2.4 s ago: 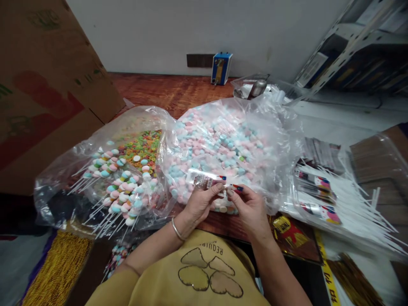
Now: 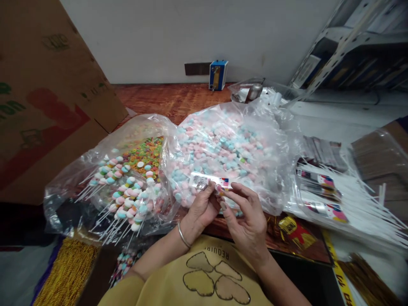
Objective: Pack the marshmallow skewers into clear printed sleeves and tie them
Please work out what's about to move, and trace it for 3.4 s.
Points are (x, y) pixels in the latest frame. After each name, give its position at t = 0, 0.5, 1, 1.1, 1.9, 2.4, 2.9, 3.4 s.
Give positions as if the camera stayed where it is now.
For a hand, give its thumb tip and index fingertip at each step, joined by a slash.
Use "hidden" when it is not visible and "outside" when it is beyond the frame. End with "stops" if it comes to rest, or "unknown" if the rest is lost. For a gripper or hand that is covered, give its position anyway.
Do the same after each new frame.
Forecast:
clear printed sleeve: (214, 188) (211, 186) (209, 185) (209, 185) (213, 190) (214, 189) (212, 188) (201, 192)
left hand: (216, 179)/(214, 186) (210, 179)/(210, 184) (208, 180)/(208, 183) (208, 179)/(208, 182) (222, 191)/(218, 186) (221, 187)/(215, 189) (216, 187)/(214, 189) (197, 189)/(199, 192)
right hand: (226, 203)/(223, 191) (225, 202)/(224, 190) (223, 199)/(223, 191) (223, 198)/(224, 191) (228, 195)/(221, 196) (226, 197)/(222, 197) (226, 206)/(224, 195) (219, 212)/(217, 195)

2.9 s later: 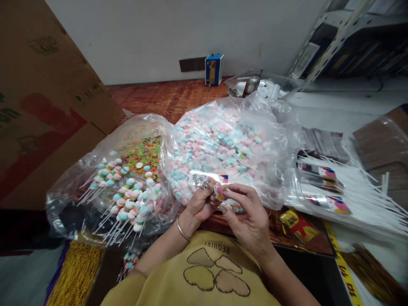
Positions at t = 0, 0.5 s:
clear printed sleeve: (211, 186) (199, 191)
left hand: (215, 185)/(213, 186) (195, 188)/(198, 191)
right hand: (225, 203)/(223, 192) (218, 210)/(215, 193)

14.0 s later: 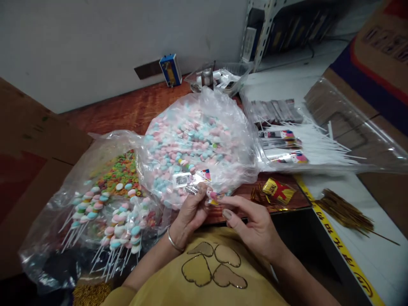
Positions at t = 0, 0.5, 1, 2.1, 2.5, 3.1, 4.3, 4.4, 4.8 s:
clear printed sleeve: (203, 193) (186, 207) (107, 244) (156, 215) (93, 297) (78, 290) (55, 294) (56, 279) (103, 202)
pastel marshmallow skewer: hidden hidden hidden hidden hidden hidden hidden (118, 220) (129, 200)
left hand: (206, 187)/(204, 190) (187, 203)/(186, 208) (97, 244)/(104, 243) (151, 212)/(157, 213) (72, 302)/(92, 295) (61, 295)/(78, 291) (43, 297)/(61, 293) (49, 278)/(65, 275) (104, 194)/(102, 197)
right hand: (227, 212)/(218, 201) (208, 214)/(200, 208) (195, 191)/(194, 188) (205, 177)/(206, 177) (140, 208)/(135, 208) (152, 207)/(156, 208) (119, 226)/(118, 227) (126, 223)/(125, 225) (139, 206)/(136, 206)

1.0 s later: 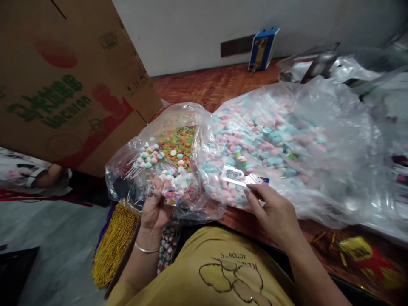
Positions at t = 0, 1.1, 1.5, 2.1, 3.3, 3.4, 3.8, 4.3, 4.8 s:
clear printed sleeve: (163, 195) (206, 195) (146, 228) (135, 213) (121, 205) (122, 195) (160, 157) (167, 156) (167, 155)
pastel marshmallow skewer: hidden hidden hidden hidden hidden (165, 178) (179, 167) (184, 163) (182, 168)
left hand: (159, 191)/(159, 192) (206, 190)/(204, 192) (136, 222)/(143, 224) (126, 210)/(133, 213) (116, 203)/(123, 206) (120, 192)/(126, 196) (163, 152)/(161, 153) (169, 151)/(169, 151) (172, 146)/(173, 154)
right hand: (249, 193)/(246, 188) (267, 185)/(264, 185) (191, 180)/(186, 177) (191, 182)/(194, 184) (165, 183)/(163, 183) (170, 184)/(169, 184) (186, 176)/(183, 174) (193, 166)/(193, 167) (194, 169)/(193, 170)

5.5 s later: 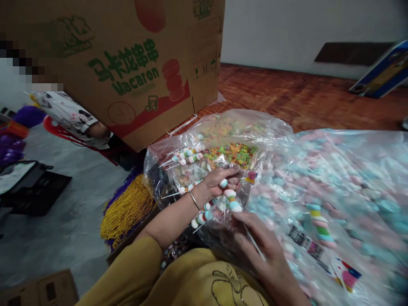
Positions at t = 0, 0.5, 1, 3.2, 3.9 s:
clear printed sleeve: (236, 170) (246, 177) (259, 194) (311, 253) (330, 278)
pastel marshmallow skewer: (233, 201) (241, 210) (246, 217) hidden (397, 298)
left hand: (243, 168)/(236, 172) (253, 173)/(248, 182) (271, 189)/(258, 193) (327, 260)/(294, 237) (371, 296)/(318, 268)
right hand: (237, 241)/(233, 218) (251, 235)/(246, 230) (257, 242)/(249, 234) unknown

